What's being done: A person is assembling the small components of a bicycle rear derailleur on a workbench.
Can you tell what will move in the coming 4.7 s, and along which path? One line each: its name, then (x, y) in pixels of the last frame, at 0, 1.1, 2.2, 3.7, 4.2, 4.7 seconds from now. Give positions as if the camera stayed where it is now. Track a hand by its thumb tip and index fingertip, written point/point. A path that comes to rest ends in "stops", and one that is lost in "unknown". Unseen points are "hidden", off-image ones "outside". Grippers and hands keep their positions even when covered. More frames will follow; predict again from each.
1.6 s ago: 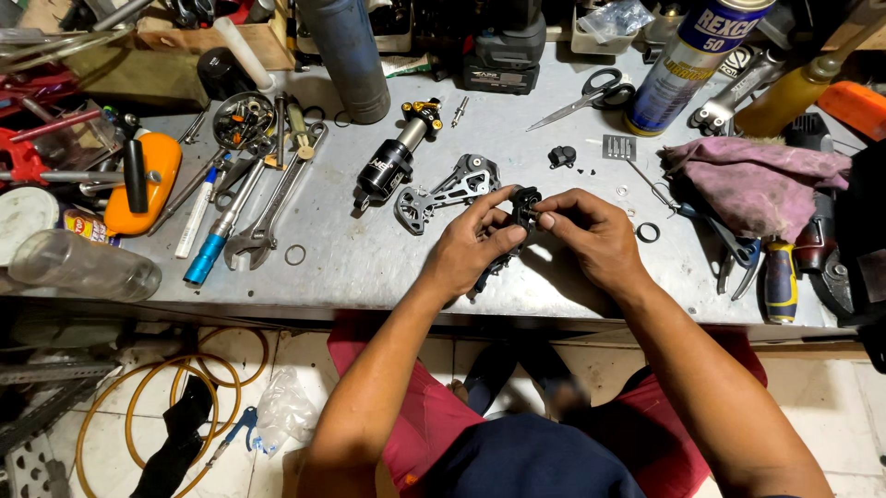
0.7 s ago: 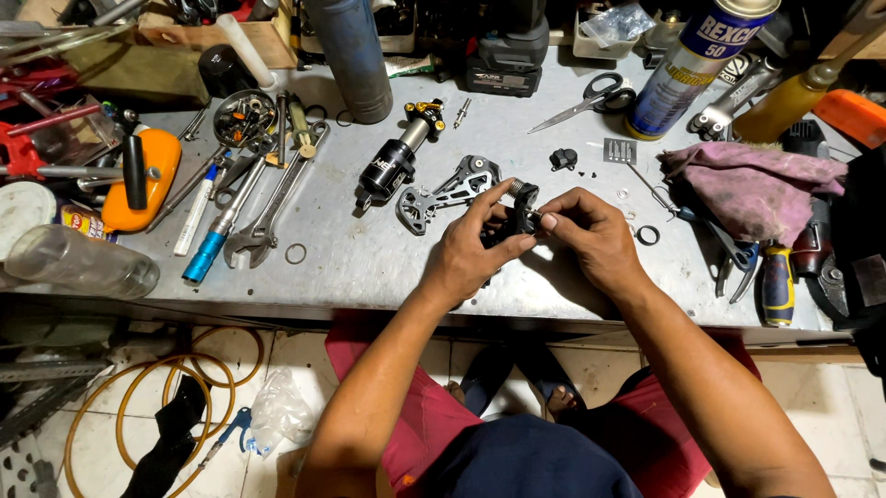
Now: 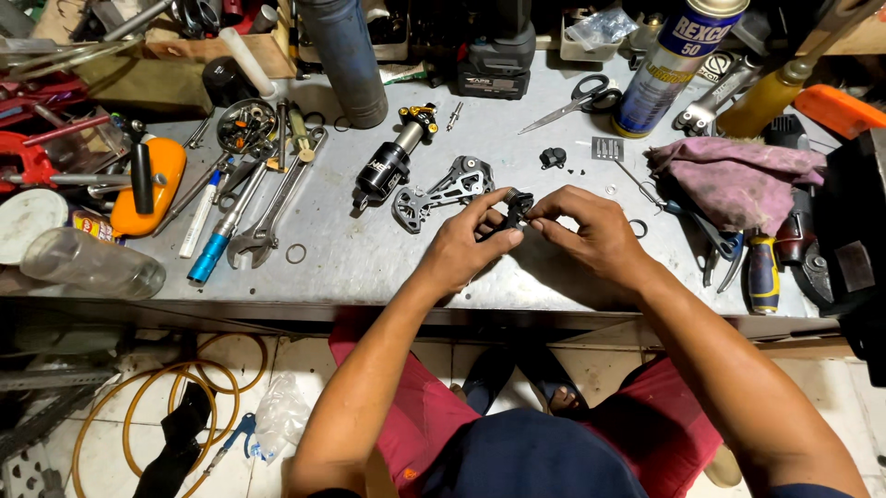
black derailleur body: (508, 219) (515, 223) (508, 229) (509, 227) (480, 218) (486, 217)
left hand: (513, 235)/(503, 191) (523, 244)/(510, 198) (529, 253)/(511, 195) (521, 245)/(510, 194) (506, 235)/(473, 180) (502, 233)/(488, 185)
right hand: (535, 219)/(534, 214) (532, 230)/(533, 220) (534, 239)/(533, 228) (520, 226)/(524, 234) (541, 236)/(541, 242) (616, 230)/(612, 242)

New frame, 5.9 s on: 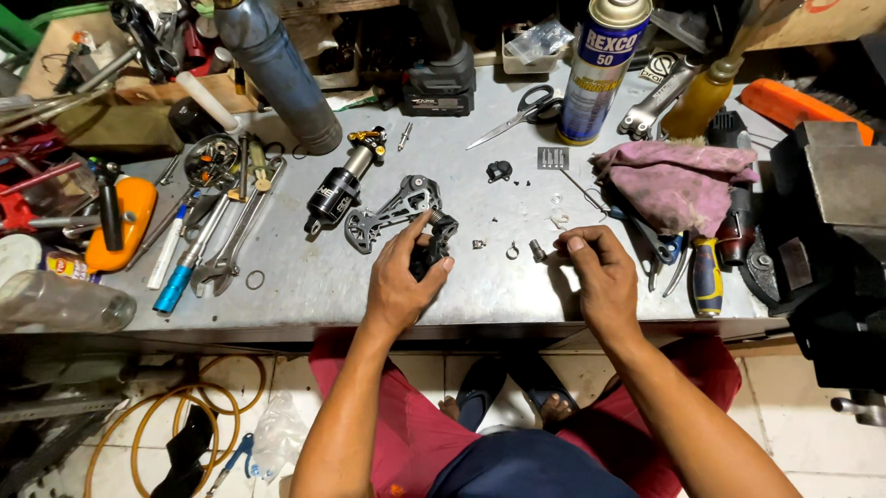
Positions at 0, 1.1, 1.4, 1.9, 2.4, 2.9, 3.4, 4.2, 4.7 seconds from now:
right hand: (570, 238)/(561, 237) (568, 236)/(564, 236) (564, 236)/(560, 235) (532, 253)/(538, 246) (558, 243)/(551, 239) stops

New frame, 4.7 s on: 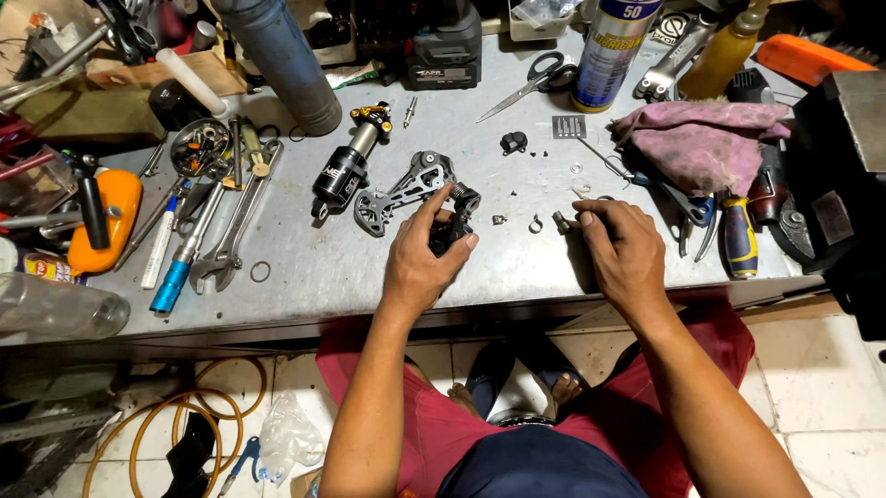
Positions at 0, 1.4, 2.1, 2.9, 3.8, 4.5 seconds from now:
right hand: (587, 213)/(577, 209) (558, 233)/(574, 221) (570, 225)/(579, 214) stops

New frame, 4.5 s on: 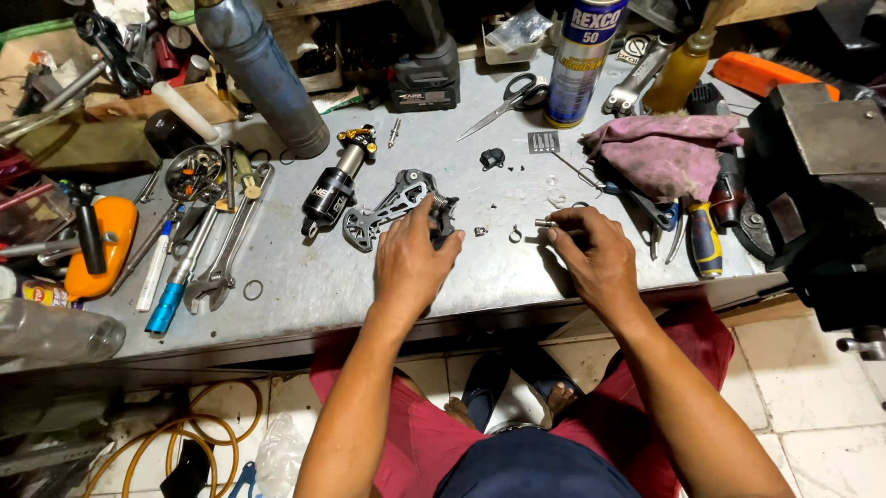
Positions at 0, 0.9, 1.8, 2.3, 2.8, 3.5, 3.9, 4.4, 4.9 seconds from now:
black derailleur body: (442, 221) (432, 242) stops
small metal pivot axle: (547, 223) (526, 261) (547, 249) (538, 246) (533, 247) stops
left hand: (460, 238)/(431, 200) (527, 269)/(526, 254) (541, 252)/(541, 243) (536, 251)/(533, 242) (536, 255)/(527, 246) (537, 256)/(523, 248) (539, 256)/(522, 247) (539, 255)/(524, 246) (530, 253)/(522, 244)
right hand: (549, 231)/(554, 218) (537, 260)/(531, 247) (543, 260)/(544, 241) (547, 254)/(548, 234) (547, 249)/(551, 237) (544, 246)/(544, 240) (541, 246)/(540, 241) (538, 246)/(539, 241) (539, 246)/(538, 234)

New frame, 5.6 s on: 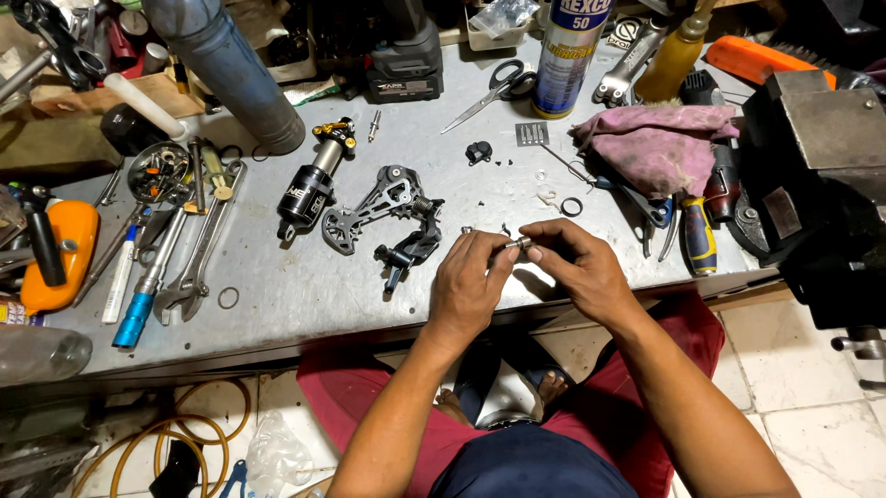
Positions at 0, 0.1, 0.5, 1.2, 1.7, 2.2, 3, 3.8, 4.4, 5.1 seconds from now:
left hand: (515, 248)/(508, 247) (517, 248)/(509, 250) (522, 254)/(514, 256) (529, 260)/(516, 264) (531, 260)/(518, 264) (528, 256)/(517, 265) (522, 257)/(521, 251) (520, 260)/(521, 250) (519, 255)/(514, 246) (528, 257)/(520, 243)
right hand: (530, 246)/(525, 230) (532, 246)/(527, 232) (536, 239)/(524, 236) (536, 231)/(517, 241) (536, 232)/(519, 243) (541, 236)/(529, 247) (528, 260)/(533, 247) (527, 259)/(533, 244) (528, 250)/(530, 238) (526, 244)/(516, 235)

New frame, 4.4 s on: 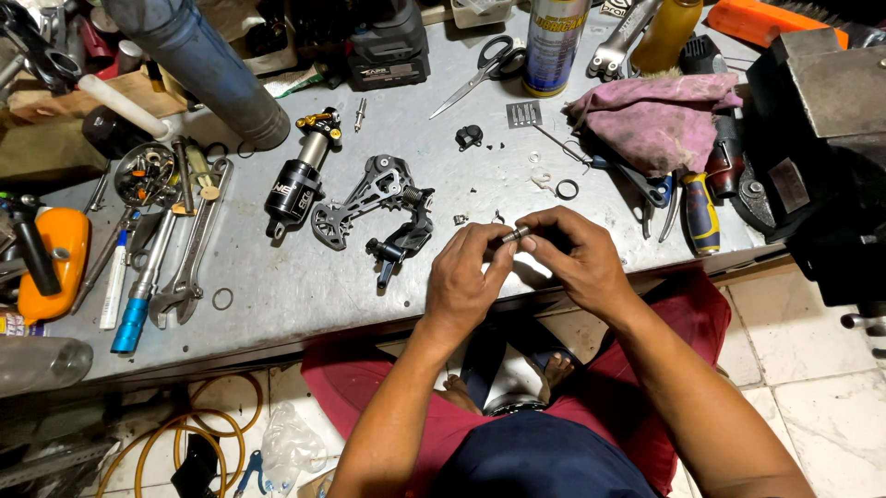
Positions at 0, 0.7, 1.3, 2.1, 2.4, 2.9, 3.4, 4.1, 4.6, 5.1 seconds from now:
right hand: (521, 237)/(523, 225) (518, 232)/(508, 222) (515, 237)/(499, 231) (518, 236)/(501, 233) (518, 236)/(504, 228) (520, 235)/(511, 225) (522, 242)/(525, 226) stops

